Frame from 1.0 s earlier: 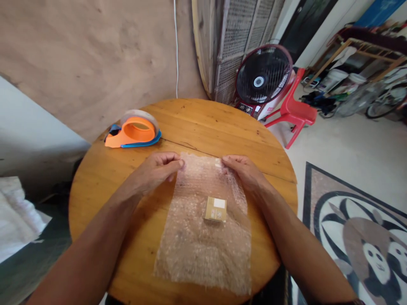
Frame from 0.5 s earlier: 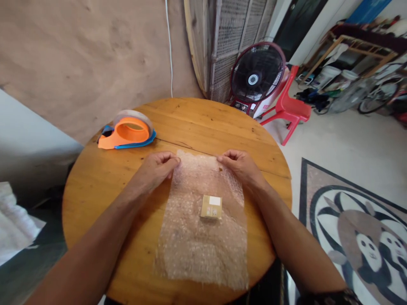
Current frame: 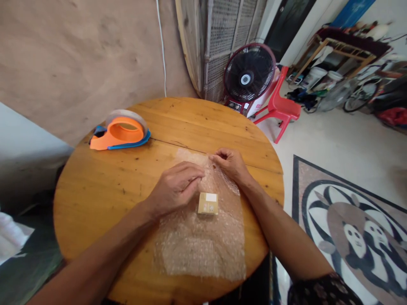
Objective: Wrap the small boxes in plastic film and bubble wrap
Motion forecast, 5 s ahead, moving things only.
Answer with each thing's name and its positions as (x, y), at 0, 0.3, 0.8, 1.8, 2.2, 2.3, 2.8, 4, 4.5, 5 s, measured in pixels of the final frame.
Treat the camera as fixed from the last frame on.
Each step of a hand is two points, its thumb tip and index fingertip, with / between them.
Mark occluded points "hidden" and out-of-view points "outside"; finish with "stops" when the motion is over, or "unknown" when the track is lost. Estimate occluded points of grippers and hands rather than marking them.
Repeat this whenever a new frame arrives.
small tan cardboard box: (208, 204) (208, 204) (208, 204) (208, 204) (208, 204) (208, 204) (208, 204) (256, 177) stops
bubble wrap sheet: (201, 215) (202, 215) (203, 215) (202, 215) (201, 215) (202, 211) (203, 212) (200, 215) (198, 214) (192, 208)
left hand: (196, 177)/(204, 177) (205, 183)/(210, 179) (209, 184)/(211, 177) (205, 186)/(209, 181) (205, 187)/(206, 183) (205, 187)/(206, 184) (205, 188)/(211, 187) (198, 229)/(213, 190) (197, 229)/(216, 191) (195, 208)/(200, 203)
right hand: (211, 157)/(213, 162) (212, 158)/(214, 159) (224, 156)/(220, 156) (234, 208)/(218, 197) (222, 186)/(218, 172) (221, 178)/(218, 164) (220, 168)/(220, 155) (256, 188)/(263, 169) (198, 220)/(199, 185) (194, 212)/(207, 182)

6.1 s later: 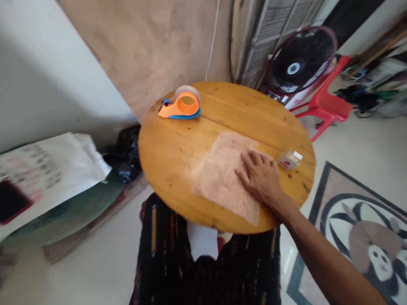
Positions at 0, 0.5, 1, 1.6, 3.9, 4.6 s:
right hand: (238, 170)/(241, 154) (237, 172)/(241, 153) (238, 170)/(243, 154) (253, 163)/(250, 149) unknown

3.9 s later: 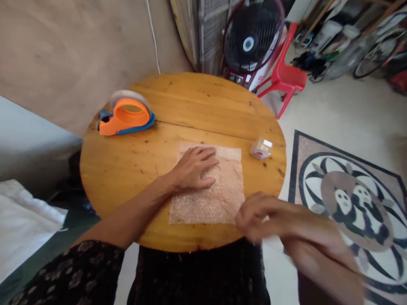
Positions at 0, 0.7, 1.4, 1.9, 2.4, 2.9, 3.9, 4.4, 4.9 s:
small tan cardboard box: (261, 149) (261, 149) (259, 145) (220, 238) (223, 180) (221, 157) (212, 163) stops
left hand: (211, 177)/(219, 161) (212, 177)/(221, 158) (210, 178)/(218, 160) (212, 178)/(217, 161) (211, 177)/(220, 152) (211, 180)/(216, 144) (204, 178)/(216, 149) (203, 177)/(215, 152) (200, 176)/(216, 148)

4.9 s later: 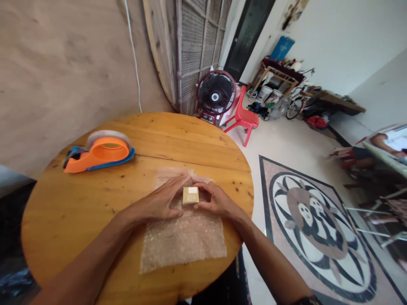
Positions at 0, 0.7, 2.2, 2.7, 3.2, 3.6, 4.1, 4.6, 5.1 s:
bubble wrap sheet: (184, 220) (185, 218) (186, 217) (185, 217) (184, 217) (189, 221) (191, 211) (191, 202) (190, 200)
left hand: (179, 211)/(193, 182) (181, 212)/(193, 184) (182, 209)/(191, 189) (181, 211)/(189, 194) (181, 215)/(190, 195) (178, 276)/(186, 235) (183, 235)/(188, 235) (189, 202)/(188, 204) (188, 201)/(185, 201)
right hand: (191, 210)/(190, 189) (192, 210)/(191, 182) (196, 208)/(194, 178) (194, 214)/(189, 192) (193, 214)/(188, 193) (194, 215)/(188, 194) (194, 217)/(189, 196) (201, 205)/(189, 197) (202, 198)/(204, 198)

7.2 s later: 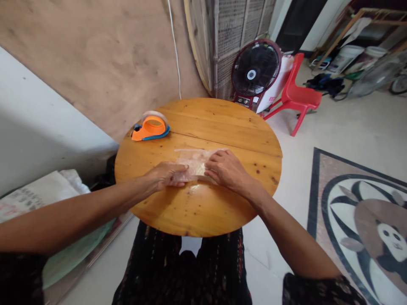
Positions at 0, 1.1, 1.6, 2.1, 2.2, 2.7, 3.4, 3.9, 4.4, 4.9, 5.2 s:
bubble wrap sheet: (198, 167) (199, 164) (203, 165) (206, 165) (207, 165) (215, 167) (212, 165) (213, 163) (209, 160) stops
right hand: (205, 172)/(210, 172) (206, 171)/(207, 169) (205, 172)/(207, 170) (208, 176)/(208, 169) (210, 176)/(208, 165) (224, 171)/(234, 157) (216, 165)/(220, 171) (215, 159)/(221, 166) (207, 160)/(213, 154) (210, 170)/(212, 153) (209, 171)/(209, 150)

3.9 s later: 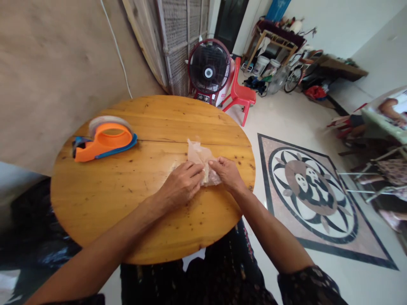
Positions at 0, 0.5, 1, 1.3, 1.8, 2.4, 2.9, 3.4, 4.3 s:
bubble wrap sheet: (203, 165) (198, 163) (198, 164) (196, 163) (197, 162) (195, 161) (197, 161) (198, 162) (200, 159)
left hand: (198, 179)/(205, 175) (198, 178)/(204, 177) (195, 183)/(201, 172) (203, 178)/(201, 175) (199, 172)/(195, 180) (199, 171)/(195, 180) (198, 171)/(194, 180) (199, 171)/(197, 176) (201, 169)/(200, 168)
right hand: (209, 161)/(213, 167) (202, 164)/(203, 156) (207, 174)/(202, 155) (207, 175)/(200, 154) (209, 172)/(200, 150) (200, 148)/(203, 142) (203, 141)/(203, 143) (202, 141)/(202, 143) (197, 140)/(200, 140)

